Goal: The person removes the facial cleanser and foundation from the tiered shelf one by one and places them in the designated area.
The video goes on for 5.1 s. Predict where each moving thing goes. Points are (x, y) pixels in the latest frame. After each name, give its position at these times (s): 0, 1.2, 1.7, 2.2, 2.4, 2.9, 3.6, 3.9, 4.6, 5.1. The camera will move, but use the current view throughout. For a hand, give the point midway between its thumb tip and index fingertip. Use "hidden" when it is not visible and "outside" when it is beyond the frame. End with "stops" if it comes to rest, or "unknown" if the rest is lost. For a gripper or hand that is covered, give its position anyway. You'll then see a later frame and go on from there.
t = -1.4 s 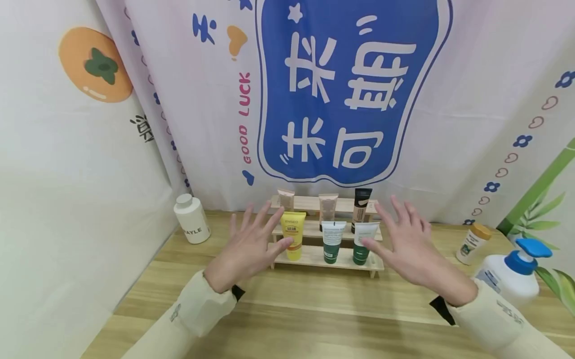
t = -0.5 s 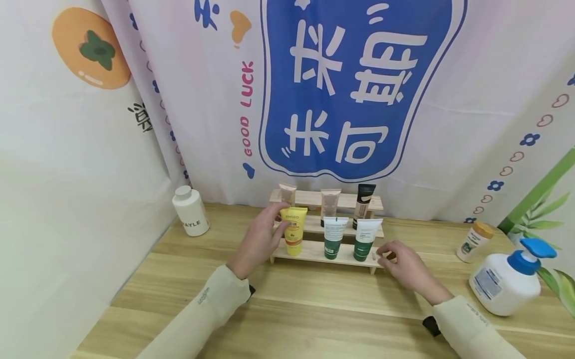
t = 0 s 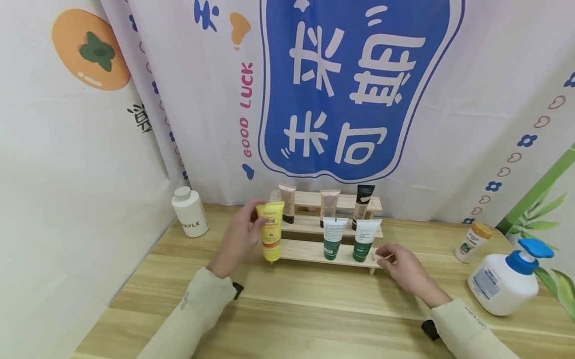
yellow facial cleanser tube: (271, 231) (252, 245) (247, 246) (249, 252) stops
green and white cleanser tube: (333, 238) (333, 238) (333, 238) (333, 238) (333, 238) (333, 238) (326, 239) (304, 240) (228, 236) (230, 243)
left hand: (259, 211) (244, 225) (240, 225) (257, 220) (287, 226) (324, 223) (318, 226) (291, 225) (224, 213) (224, 223)

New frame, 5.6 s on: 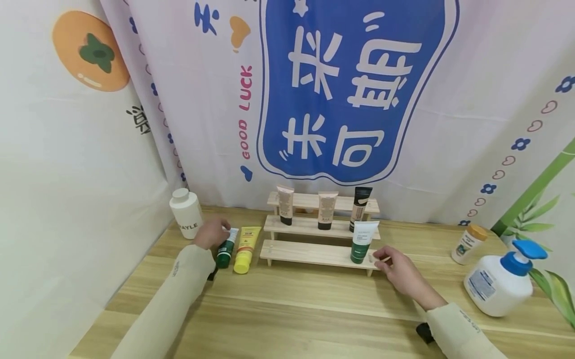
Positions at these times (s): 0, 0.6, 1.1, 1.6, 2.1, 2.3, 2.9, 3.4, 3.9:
green and white cleanser tube: (362, 242) (362, 242) (362, 242) (362, 242) (362, 242) (362, 242) (340, 242) (253, 233) (206, 244)
left hand: (222, 231) (223, 226) (256, 200) (318, 220) (353, 226) (355, 229) (332, 226) (244, 213) (201, 219)

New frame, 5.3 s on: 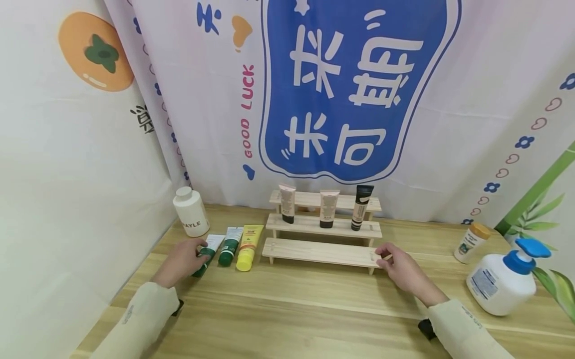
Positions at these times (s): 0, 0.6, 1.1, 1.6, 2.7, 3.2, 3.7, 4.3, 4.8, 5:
green and white cleanser tube: (208, 253) (215, 242) stops
pink foundation tube with black cap: (287, 203) (287, 203) (287, 203) (286, 206) (236, 268) (234, 302) stops
left hand: (202, 252) (215, 225) (273, 193) (274, 195) (235, 243) (230, 274) (231, 276) (267, 221) (318, 197) (320, 197)

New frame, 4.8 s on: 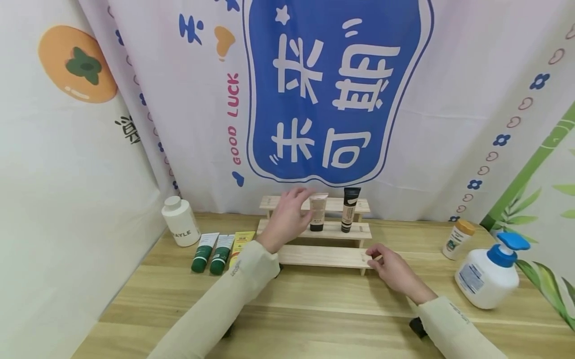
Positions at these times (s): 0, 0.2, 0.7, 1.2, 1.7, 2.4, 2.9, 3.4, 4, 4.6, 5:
pink foundation tube with black cap: (318, 212) (318, 212) (314, 215) (265, 219) (207, 251) (199, 308) (199, 309) (206, 292) stops
left hand: (307, 201) (309, 201) (305, 203) (256, 205) (204, 228) (203, 279) (204, 282) (207, 270) (288, 216) (336, 196) (341, 199)

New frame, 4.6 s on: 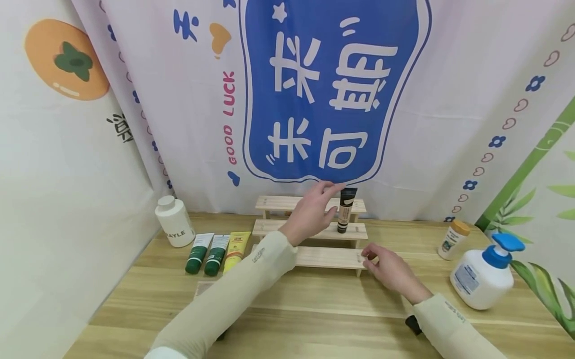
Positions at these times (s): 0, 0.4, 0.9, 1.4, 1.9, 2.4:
black and beige foundation tube: (345, 210) (344, 212) (324, 217) (256, 216) (192, 256) (172, 311)
left hand: (333, 196) (337, 200) (315, 205) (243, 203) (185, 230) (176, 277)

